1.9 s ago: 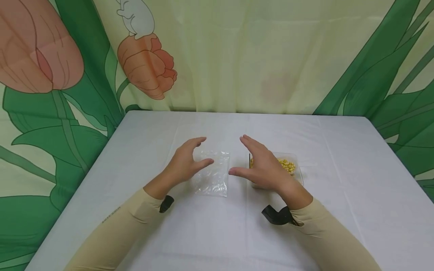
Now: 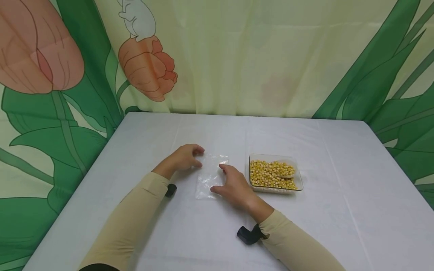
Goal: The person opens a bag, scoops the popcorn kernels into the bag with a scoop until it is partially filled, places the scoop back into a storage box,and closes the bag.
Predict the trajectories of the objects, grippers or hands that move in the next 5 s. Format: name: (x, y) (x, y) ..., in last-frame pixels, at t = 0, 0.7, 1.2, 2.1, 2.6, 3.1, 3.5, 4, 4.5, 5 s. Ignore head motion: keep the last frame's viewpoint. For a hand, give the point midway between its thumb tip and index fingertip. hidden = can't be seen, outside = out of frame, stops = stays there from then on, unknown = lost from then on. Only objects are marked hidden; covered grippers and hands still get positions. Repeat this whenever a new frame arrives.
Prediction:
clear plastic zip bag: (212, 176) (212, 178) (214, 180) (214, 181) (220, 178) (215, 176) (216, 170) (220, 162) (222, 161) (224, 159)
left hand: (204, 159) (203, 158) (203, 161) (210, 160) (216, 159) (218, 150) (213, 148) (225, 153) stops
right hand: (218, 176) (218, 177) (218, 177) (218, 160) (226, 157) (229, 156) (233, 151) (231, 150) stops

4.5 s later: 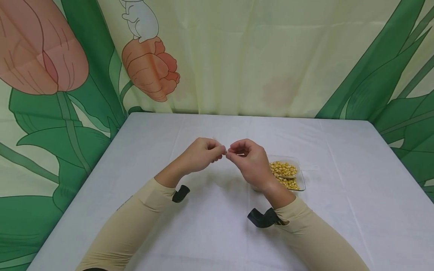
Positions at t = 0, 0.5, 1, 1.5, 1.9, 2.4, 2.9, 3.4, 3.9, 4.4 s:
clear plastic zip bag: (223, 160) (225, 159) (225, 159) (227, 159) (229, 159) stops
left hand: (225, 154) (227, 155) (228, 158) (226, 157) (219, 159) (219, 158) (229, 153) (232, 153) (234, 158) (233, 157)
right hand: (231, 152) (230, 151) (232, 152) (234, 150) (242, 148) (247, 147) (246, 149) (244, 150) (242, 148) (249, 149)

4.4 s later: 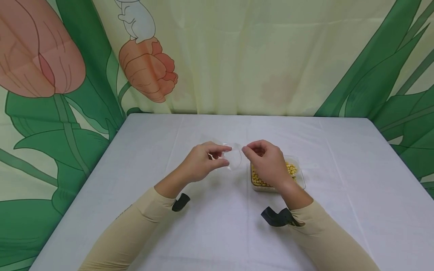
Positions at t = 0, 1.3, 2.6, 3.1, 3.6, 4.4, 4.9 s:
clear plastic zip bag: (231, 159) (237, 165) (241, 166) (243, 167) stops
left hand: (232, 157) (239, 161) (242, 163) stops
right hand: (248, 149) (309, 156) (310, 166) (311, 165) (314, 163) (322, 161) (327, 161)

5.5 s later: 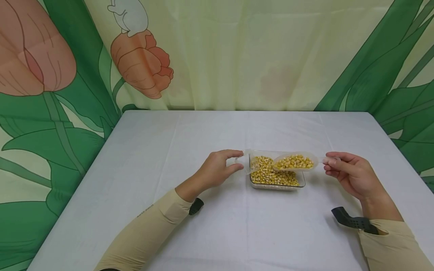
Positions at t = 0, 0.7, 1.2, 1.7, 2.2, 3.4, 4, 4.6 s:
translucent plastic scoop: (299, 161) (298, 160) (284, 158) (274, 159) (270, 160) (269, 157) (273, 156) (298, 158)

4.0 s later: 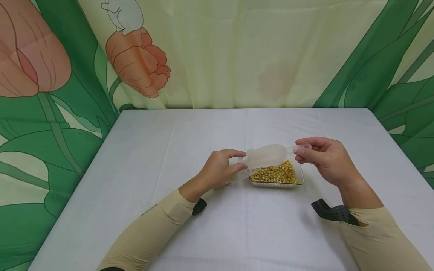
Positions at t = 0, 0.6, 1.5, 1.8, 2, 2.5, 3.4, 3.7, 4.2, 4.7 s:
translucent plastic scoop: (271, 154) (296, 156) (297, 163) (293, 163) (290, 164) (289, 164) (283, 166) (284, 165) (284, 162) (288, 159)
right hand: (301, 148) (328, 153) (323, 157) (318, 157) (316, 158) (314, 159) (306, 162) (308, 163) (314, 161) (318, 158)

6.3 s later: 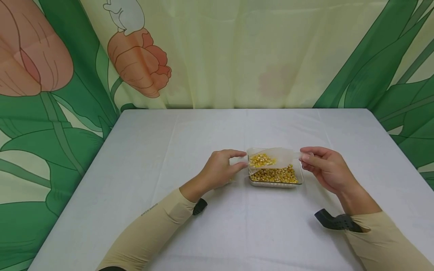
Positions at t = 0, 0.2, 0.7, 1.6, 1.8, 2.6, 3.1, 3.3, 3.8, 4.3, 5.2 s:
translucent plastic scoop: (275, 158) (271, 158) (265, 158) (265, 157) (265, 157) (269, 155) (284, 150) (292, 151) (299, 154) (296, 156) (285, 160)
right hand: (304, 154) (299, 154) (293, 153) (291, 150) (292, 150) (296, 147) (315, 147) (323, 147) (328, 146) (321, 148) (307, 156)

